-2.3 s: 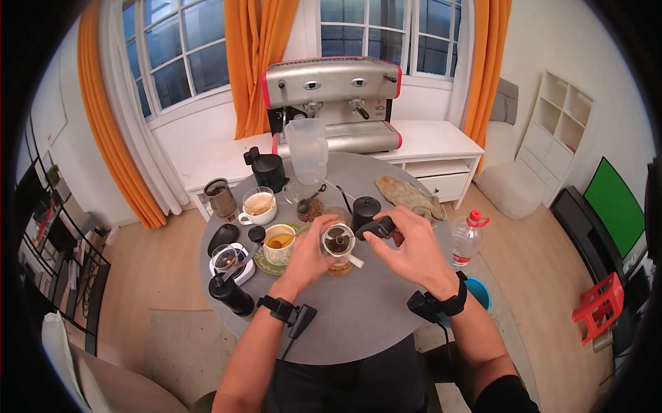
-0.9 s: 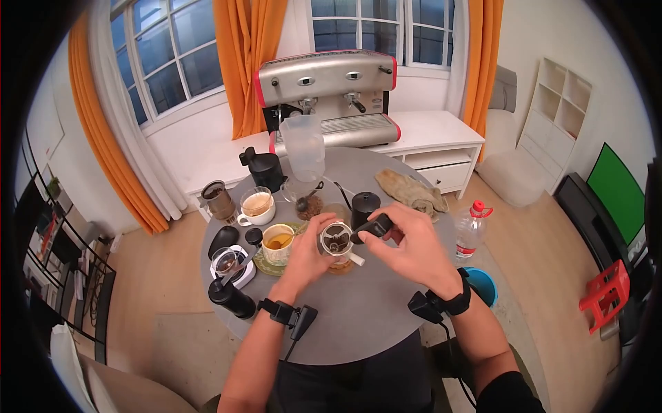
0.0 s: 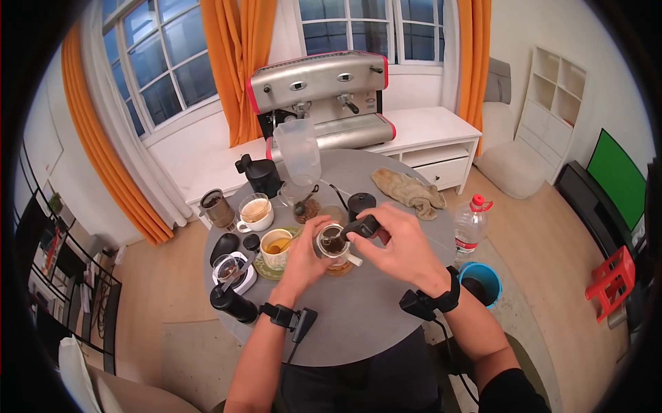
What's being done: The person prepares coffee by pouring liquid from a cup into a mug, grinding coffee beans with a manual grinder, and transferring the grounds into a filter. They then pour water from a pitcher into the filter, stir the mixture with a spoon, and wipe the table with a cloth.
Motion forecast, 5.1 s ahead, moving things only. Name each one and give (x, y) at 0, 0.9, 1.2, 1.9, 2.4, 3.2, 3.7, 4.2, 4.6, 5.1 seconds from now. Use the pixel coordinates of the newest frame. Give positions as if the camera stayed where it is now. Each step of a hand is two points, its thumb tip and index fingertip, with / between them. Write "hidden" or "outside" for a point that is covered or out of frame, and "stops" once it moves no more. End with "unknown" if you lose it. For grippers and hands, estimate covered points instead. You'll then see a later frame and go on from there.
black handheld thermometer: (361, 227) (362, 227) (360, 229) (356, 233) (350, 234) (367, 225) (370, 228) (375, 233) (385, 250) (387, 253)
right hand: (355, 238)/(364, 222) (357, 238)/(364, 220) (355, 241)/(364, 221) (351, 244)/(360, 225) (345, 247)/(351, 228) (359, 238)/(371, 221) (364, 239)/(375, 221) (367, 247)/(379, 228) (382, 262)/(391, 238) (391, 266)/(401, 245)

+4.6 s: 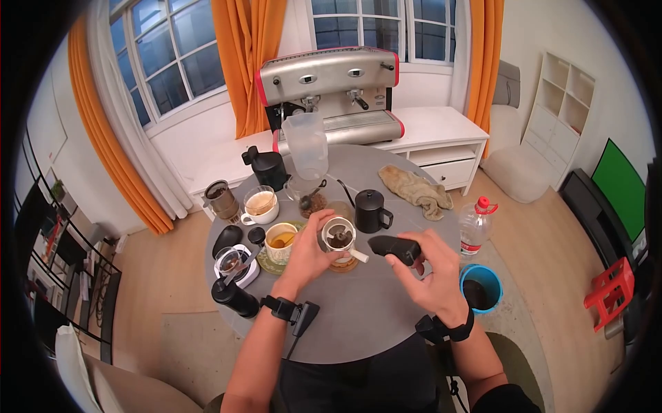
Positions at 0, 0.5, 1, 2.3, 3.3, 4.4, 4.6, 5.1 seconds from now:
black handheld thermometer: (395, 248) (397, 252) (430, 186) (400, 208) stops
black manual coffee grinder: (235, 297) (235, 297) (235, 297) (235, 297) (235, 298) (242, 316) (242, 320) (236, 304)
left hand: (348, 256)/(332, 213) (351, 252)/(330, 209) (350, 254)/(321, 207) (313, 323)/(305, 314) (260, 317)/(225, 299) (277, 332)/(245, 314) (278, 333)/(241, 316) (275, 314)/(236, 309)
right hand: (391, 260)/(402, 237) (399, 265)/(410, 244) (447, 187)/(441, 192) (405, 277)/(407, 275) stops

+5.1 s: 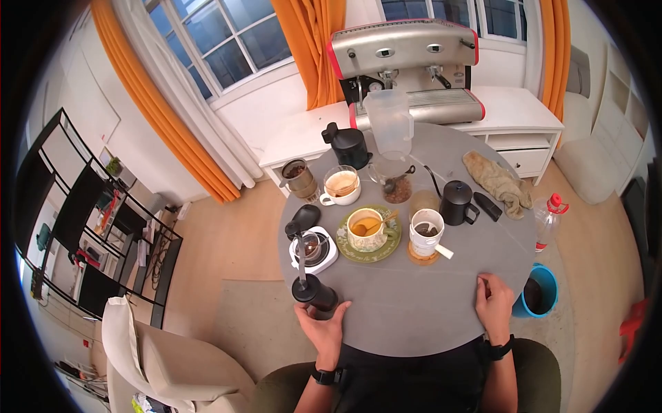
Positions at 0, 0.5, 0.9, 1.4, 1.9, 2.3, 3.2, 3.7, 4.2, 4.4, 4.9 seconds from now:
left hand: (350, 303)/(311, 296) (349, 296)/(307, 293) (344, 300)/(300, 292) (386, 325)/(370, 317) (385, 323)/(370, 315) (386, 323)/(371, 316) (397, 320)/(389, 325) stops
right hand: (483, 281)/(483, 278) (481, 281)/(482, 278) (481, 281)/(481, 278) (471, 218)/(482, 198) (471, 207)/(475, 193) (485, 212)/(493, 195) (501, 269)/(502, 268) (497, 270)/(498, 269) (433, 250)/(439, 202) (425, 249)/(427, 200) (423, 248)/(428, 194)

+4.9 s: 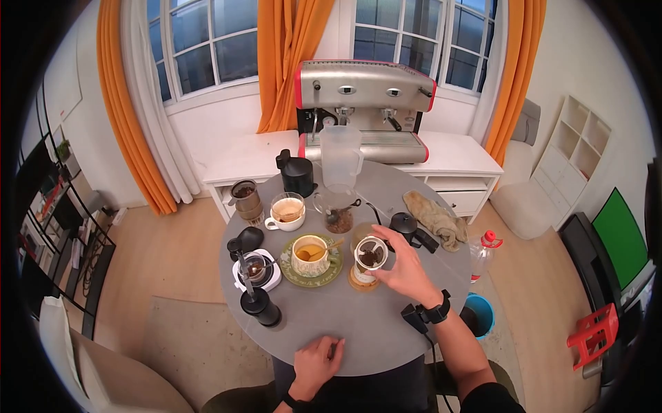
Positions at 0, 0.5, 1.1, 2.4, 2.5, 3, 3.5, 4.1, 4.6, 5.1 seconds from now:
white filter cup with tea leaves: (371, 253) (370, 251) (370, 248) (377, 228) (379, 212) (369, 224) stops
small white cup with straight handle: (364, 274) (364, 274) (364, 274) (364, 274) (364, 274) (364, 274) (364, 274) (371, 266) (369, 283) (375, 284)
right hand: (369, 273)/(377, 225) (364, 269)/(378, 227) (363, 268)/(378, 225) (370, 242)/(384, 209) (371, 226)/(386, 195) (361, 234)/(379, 206) (390, 265)/(394, 269) (385, 276)/(373, 285) (386, 292)/(375, 304) (388, 297)/(376, 307)

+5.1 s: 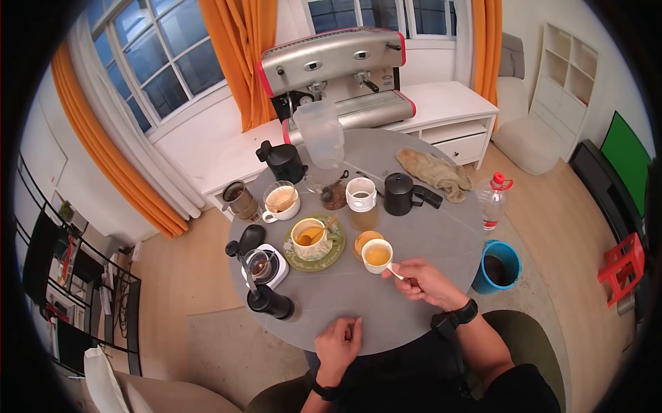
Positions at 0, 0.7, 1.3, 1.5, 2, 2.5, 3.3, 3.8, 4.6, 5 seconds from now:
small white cup with straight handle: (376, 255) (369, 258) (317, 217) (317, 213) (313, 203) (302, 197) (305, 207) (379, 229) (366, 236) (367, 237)
left hand: (359, 321)/(353, 326) (360, 320)/(353, 327) (368, 289)/(332, 249) (370, 290)/(332, 247) (357, 289)/(334, 249) (354, 290)/(332, 248) (352, 291)/(339, 257) (352, 324)/(348, 309) (355, 323)/(353, 311) (355, 323)/(353, 312)
right hand: (393, 266)/(384, 279) (388, 268)/(379, 279) (334, 222)/(342, 234) (330, 219)/(340, 228) (326, 217)/(336, 217) (321, 215)/(329, 211) (324, 221)/(326, 222) (401, 234)/(392, 248) (368, 260)/(385, 213) (370, 261)/(382, 217)

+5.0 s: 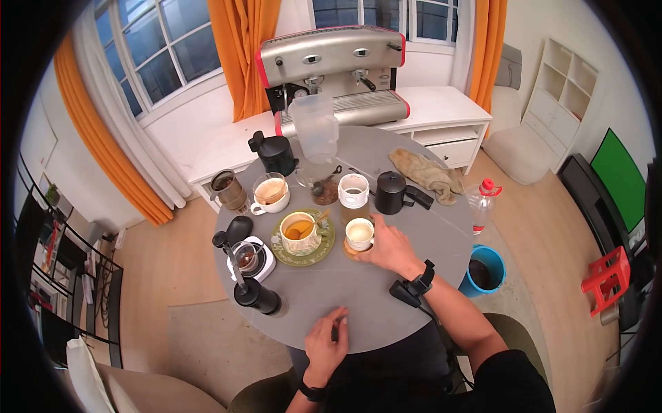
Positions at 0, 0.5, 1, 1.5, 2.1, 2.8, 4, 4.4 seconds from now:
white filter cup with tea leaves: (354, 190) (354, 190) (354, 190) (352, 191) (363, 207) (365, 228) stops
small white cup with straight handle: (359, 233) (364, 246) stops
round wooden coaster: (356, 249) (361, 259) stops
right hand: (359, 259)/(373, 215) (366, 271)/(377, 224) (369, 234)/(379, 185) (347, 204)/(357, 166) (364, 226)/(366, 174) (363, 246)/(370, 191) (255, 253)/(257, 247) (255, 242)/(253, 241)

